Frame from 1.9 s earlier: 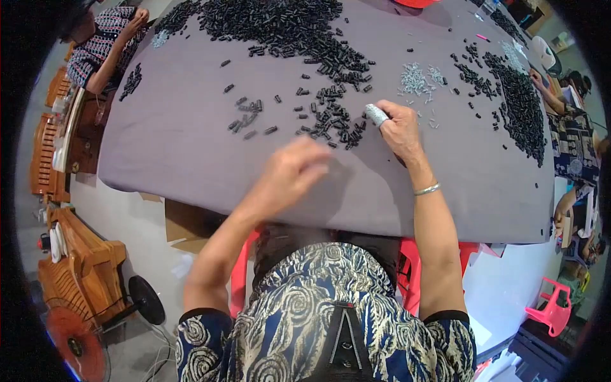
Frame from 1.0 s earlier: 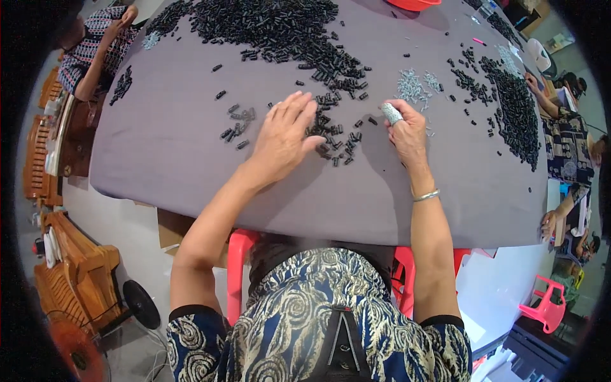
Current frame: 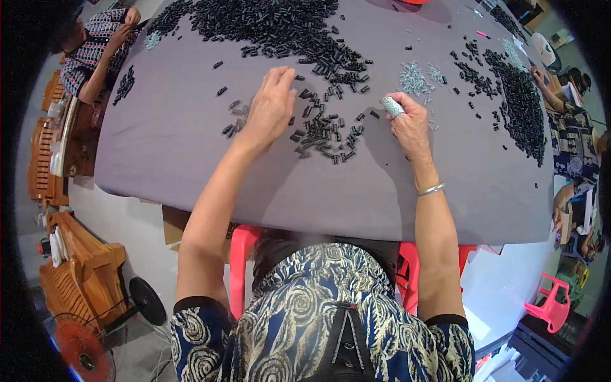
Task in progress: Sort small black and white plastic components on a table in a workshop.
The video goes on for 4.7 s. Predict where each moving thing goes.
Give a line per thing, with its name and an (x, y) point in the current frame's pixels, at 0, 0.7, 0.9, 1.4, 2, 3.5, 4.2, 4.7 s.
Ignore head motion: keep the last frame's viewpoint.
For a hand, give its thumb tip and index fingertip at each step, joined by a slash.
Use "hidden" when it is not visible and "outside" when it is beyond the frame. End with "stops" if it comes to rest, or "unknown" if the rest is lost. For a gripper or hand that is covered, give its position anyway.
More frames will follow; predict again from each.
small cluster of black plastic tubes: (325, 131) (325, 131) (325, 131) (325, 131) (328, 128) (315, 113) stops
left hand: (291, 92)/(293, 73) (284, 103)/(292, 83) (277, 106)/(287, 85) (267, 97)/(278, 82) (292, 128)/(300, 105) (304, 95)/(314, 81) (335, 102)/(335, 97) (339, 103)/(339, 93)
right hand: (389, 104)/(383, 101) (377, 114)/(369, 107) (388, 113)/(378, 104) (368, 121)/(359, 112) (381, 117)/(373, 104) (380, 110)/(375, 103) stops

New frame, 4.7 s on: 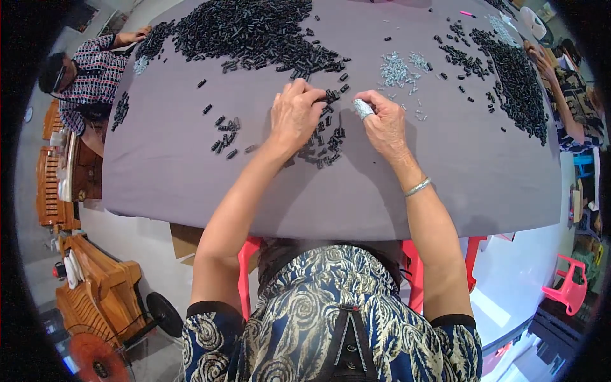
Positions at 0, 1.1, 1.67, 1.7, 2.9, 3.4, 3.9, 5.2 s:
black plastic tube: hidden hidden (352, 125) (351, 125) (346, 126) (349, 128) (353, 136) (332, 112)
left hand: (321, 105)/(320, 96) (328, 104)/(331, 95) (349, 131)/(353, 122) (348, 131)/(353, 122) (346, 130)/(350, 123) (349, 135)/(350, 111) (349, 140)/(352, 110) (331, 116)/(331, 108)
right hand: (363, 108)/(359, 100) (410, 115)/(413, 109) (380, 120)/(382, 120) (374, 119)/(377, 119) (365, 122)/(361, 121) (359, 125)/(357, 123) (360, 129)/(363, 128) (355, 95)/(355, 90)

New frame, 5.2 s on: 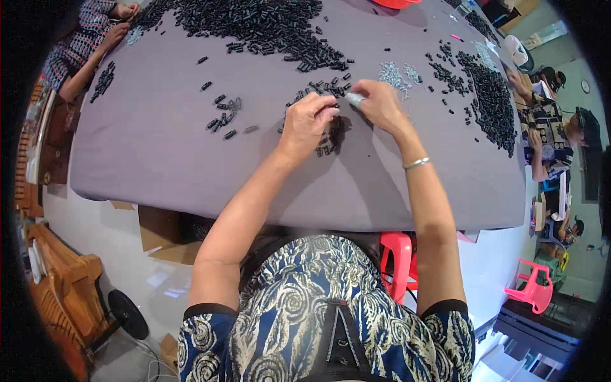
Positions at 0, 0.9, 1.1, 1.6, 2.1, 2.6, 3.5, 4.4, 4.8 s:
black plastic tube: (335, 106) (337, 107) (339, 108) (337, 111) (343, 103) (353, 109) (234, 102) hidden hidden
left hand: (333, 110)/(335, 103) (336, 113)/(336, 103) (337, 113)/(337, 103) (336, 115)/(336, 105) (340, 108)/(340, 101) (351, 117)/(354, 110) (235, 104)/(233, 95) (346, 97)/(346, 85) (343, 109)/(350, 96)
right hand: (355, 95)/(354, 90) (352, 101)/(345, 100) (349, 103)/(344, 102) (345, 105)/(340, 104) (373, 86)/(352, 97) (360, 101)/(352, 121) (401, 86)/(394, 97) (389, 86)/(378, 96) (353, 104)/(351, 108)

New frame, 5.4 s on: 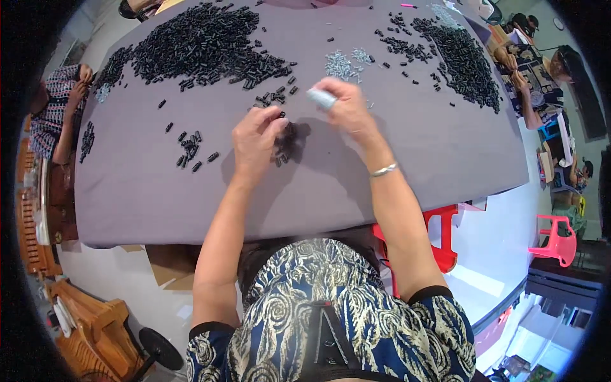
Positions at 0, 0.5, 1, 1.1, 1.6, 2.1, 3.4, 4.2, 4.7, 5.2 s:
black plastic tube: (283, 115) (289, 119) (295, 117) (295, 116) (290, 111) (290, 113) (280, 108) (283, 108) (262, 102) (270, 104)
small pale spring: hidden (366, 101) (341, 102) (335, 103) (299, 107) hidden hidden hidden hidden hidden
left hand: (282, 121)/(280, 110) (290, 125)/(290, 116) (295, 122)/(294, 115) (296, 121)/(294, 114) (290, 117)/(289, 109) (291, 119)/(290, 110) (281, 112)/(279, 107) (284, 111)/(282, 105) (265, 106)/(261, 101) (271, 109)/(267, 101)
right hand: (313, 95)/(312, 97) (379, 103)/(380, 105) (367, 99)/(369, 100) (338, 102)/(341, 103) (305, 102)/(305, 101) (297, 105)/(299, 106) (340, 88)/(340, 83) (304, 103)/(307, 107) (307, 96)/(308, 90) (208, 280)/(199, 273)

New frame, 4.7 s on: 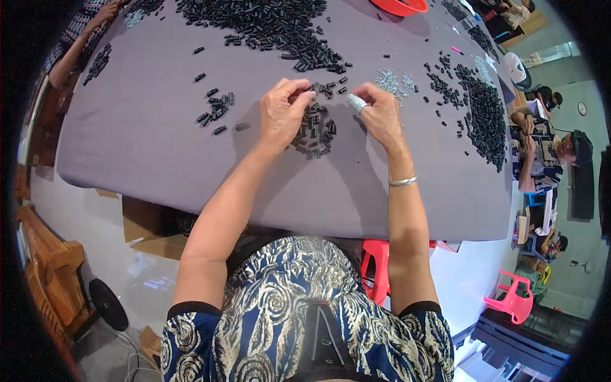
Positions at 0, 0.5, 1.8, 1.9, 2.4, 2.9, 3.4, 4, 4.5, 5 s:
black plastic tube: (311, 90) (318, 95) (311, 84) (311, 84) (331, 100) (333, 104) (336, 112) (337, 115) (333, 111) (338, 112)
left hand: (312, 95)/(310, 88) (316, 100)/(317, 91) (308, 88)/(307, 78) (308, 88)/(308, 79) (328, 106)/(328, 96) (330, 110)/(333, 98) (335, 118)/(337, 107) stops
right hand: (353, 101)/(356, 96) (196, 255)/(188, 245) (325, 106)/(321, 100) (324, 104)/(322, 98) (347, 94)/(348, 92) (343, 100)/(348, 96) (343, 113)/(346, 107) (339, 117)/(345, 113) (334, 111)/(340, 107) (355, 102)/(348, 108)

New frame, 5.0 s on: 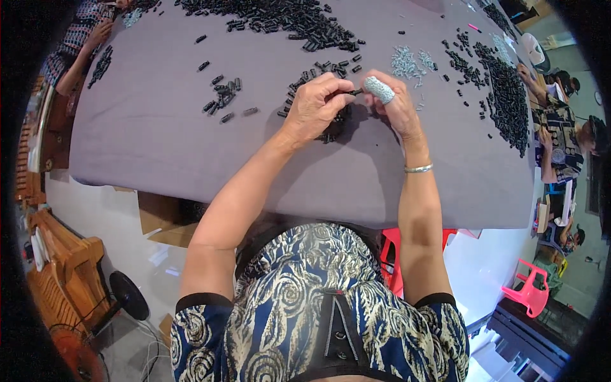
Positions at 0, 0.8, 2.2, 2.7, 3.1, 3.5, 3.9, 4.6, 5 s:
left hand: (349, 100)/(350, 91) (343, 88)/(348, 93) (347, 91)/(349, 81) (350, 95)/(350, 87) (352, 93)/(353, 82) (360, 102)/(363, 92) (355, 104)/(362, 91) (363, 94)/(367, 91) (355, 86)/(358, 86)
right hand: (371, 81)/(364, 88) (358, 91)/(356, 91) (358, 81)/(357, 85) (358, 87)/(354, 92) (371, 73)/(353, 89) (375, 87)/(349, 102) (366, 88)/(359, 108) (363, 85)/(336, 98) (354, 82)/(332, 98)

